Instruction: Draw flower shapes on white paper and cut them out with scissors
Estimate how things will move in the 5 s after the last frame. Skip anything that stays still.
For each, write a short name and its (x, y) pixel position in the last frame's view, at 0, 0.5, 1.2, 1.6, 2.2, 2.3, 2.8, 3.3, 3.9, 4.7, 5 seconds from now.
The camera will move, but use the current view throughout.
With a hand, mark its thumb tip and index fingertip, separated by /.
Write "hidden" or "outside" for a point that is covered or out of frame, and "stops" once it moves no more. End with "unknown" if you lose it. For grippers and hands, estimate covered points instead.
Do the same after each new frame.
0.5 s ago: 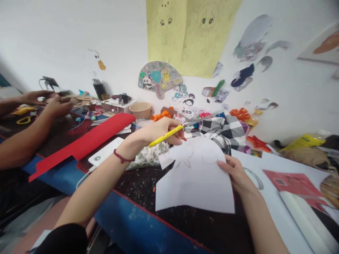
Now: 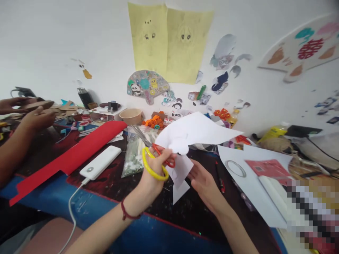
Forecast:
scissors with yellow and red handles: (151, 149) (185, 169) (174, 172) (176, 176) (182, 176) (183, 177) (186, 175) (189, 174) (188, 170) (177, 166) (173, 168)
white paper sheet with pencil drawings: (191, 134) (198, 164) (211, 167) (212, 168) (216, 171) (220, 166) (231, 154) (242, 153) (241, 152) (225, 160) (230, 160)
left hand: (176, 150)/(166, 153) (194, 178)/(184, 176) (173, 179)/(171, 176) (177, 183)/(175, 181) (185, 184)/(180, 182) (185, 188)/(181, 180) (187, 183)/(184, 175) (191, 183)/(185, 178) (192, 179)/(183, 175) (172, 170)/(170, 158) (177, 175)/(172, 168)
right hand: (190, 176)/(186, 161) (203, 166)/(201, 162) (206, 170)/(207, 175) (209, 170)/(210, 169) (209, 174)/(207, 170) (210, 174)/(208, 169) (217, 165)/(219, 180) (217, 168)/(222, 184) (215, 172)/(221, 190) (218, 167)/(217, 178) (217, 169)/(222, 185)

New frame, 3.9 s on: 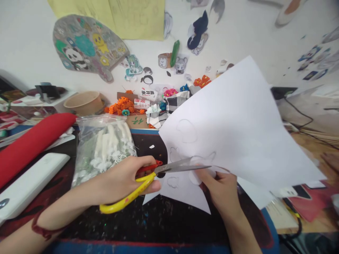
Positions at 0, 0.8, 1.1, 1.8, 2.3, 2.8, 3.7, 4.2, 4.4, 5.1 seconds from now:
scissors with yellow and red handles: (158, 171) (143, 167) (138, 172) (140, 175) (147, 184) (130, 202) (144, 196) (151, 190) (153, 189) (154, 184)
white paper sheet with pencil drawings: (228, 131) (207, 147) (213, 145) (220, 137) (186, 126) (186, 136) (198, 138) (209, 133) (210, 132) (214, 137)
left hand: (161, 185)/(152, 179) (136, 174)/(129, 159) (142, 182)/(137, 170) (149, 184)/(154, 181) (163, 180)/(164, 171) (135, 214)/(124, 215) (148, 207)/(138, 203) (158, 199)/(150, 190) (161, 197)/(152, 189) (161, 195)/(150, 184)
right hand: (194, 165)/(203, 189) (198, 159)/(197, 173) (196, 162)/(204, 182) (194, 159)/(193, 165) (180, 157)/(179, 164) (178, 170)/(179, 179) (174, 184)/(182, 203) (172, 183)/(177, 203) (175, 183)/(176, 200) (176, 181)/(175, 195)

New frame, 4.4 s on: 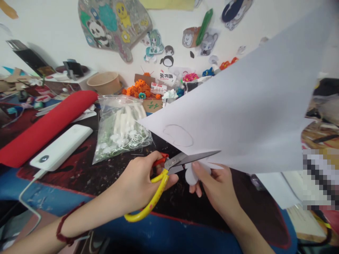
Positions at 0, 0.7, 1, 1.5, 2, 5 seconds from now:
scissors with yellow and red handles: (168, 167) (169, 163) (168, 163) (167, 165) (167, 165) (155, 172)
white paper sheet with pencil drawings: (244, 116) (249, 121) (244, 132) (229, 114) (217, 122) (198, 139)
left hand: (178, 175)/(167, 168) (177, 173)/(166, 163) (175, 174)/(164, 163) (174, 174)/(163, 163) (173, 176)/(162, 160) (154, 181)/(148, 173)
right hand: (192, 165)/(192, 181) (194, 163)/(192, 176) (193, 165)/(192, 181) (194, 164)/(192, 179) (192, 165)/(194, 181) (189, 174)/(194, 187)

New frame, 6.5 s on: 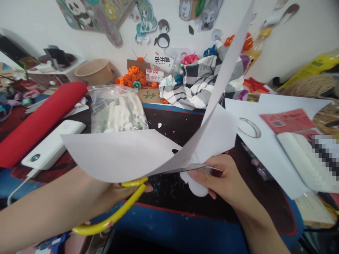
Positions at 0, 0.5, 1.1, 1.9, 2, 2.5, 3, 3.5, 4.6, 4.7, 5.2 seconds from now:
scissors with yellow and red handles: hidden (149, 170) (150, 161) (144, 105) (148, 105) (159, 114) (155, 113) (160, 124) (162, 130) stops
white paper sheet with pencil drawings: (199, 143) (196, 137) (235, 128) (211, 71) (209, 79) (226, 94) (233, 91) (238, 93) (248, 92) (251, 92) (251, 92)
right hand: (187, 172)/(186, 177) (188, 168)/(193, 181) (191, 156)/(190, 178) (199, 94)/(188, 106) (200, 98)/(189, 108) (202, 106)/(198, 122) (197, 115)/(198, 129) (194, 126)/(192, 128) (198, 127)/(196, 135) (198, 128)/(198, 134) (198, 129)/(199, 134)

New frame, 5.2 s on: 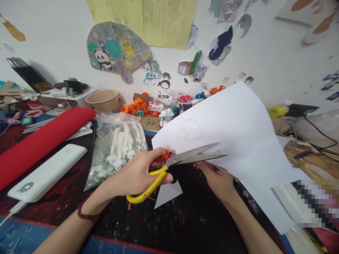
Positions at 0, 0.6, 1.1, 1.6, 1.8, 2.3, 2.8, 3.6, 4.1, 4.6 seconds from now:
scissors with yellow and red handles: (168, 162) (169, 162) (169, 162) (168, 162) (168, 162) (167, 162) (164, 160) (157, 157) (169, 161) (158, 159)
white paper sheet with pencil drawings: (233, 136) (233, 136) (234, 135) (235, 133) (235, 132) (233, 132) (232, 133) (219, 137) (221, 149) (238, 149)
left hand: (173, 177)/(171, 160) (173, 177)/(172, 158) (172, 177)/(172, 158) (172, 177)/(171, 156) (172, 177)/(170, 158) (171, 178)/(167, 161) (168, 173)/(165, 159) (178, 163)/(170, 157) (180, 166)/(172, 163) (161, 168)/(155, 157)
right hand: (196, 161)/(197, 165) (196, 161)/(197, 165) (197, 161)/(196, 165) (198, 161)/(197, 165) (198, 162)/(197, 163) (197, 161)/(196, 160) (198, 161)/(197, 154) (186, 169)/(188, 175) (190, 159)/(189, 150) (191, 161)/(187, 156)

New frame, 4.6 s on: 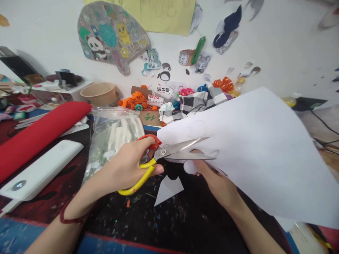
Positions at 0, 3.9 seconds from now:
scissors with yellow and red handles: (157, 155) (164, 163)
left hand: (161, 165)/(155, 153) (169, 176)/(157, 162)

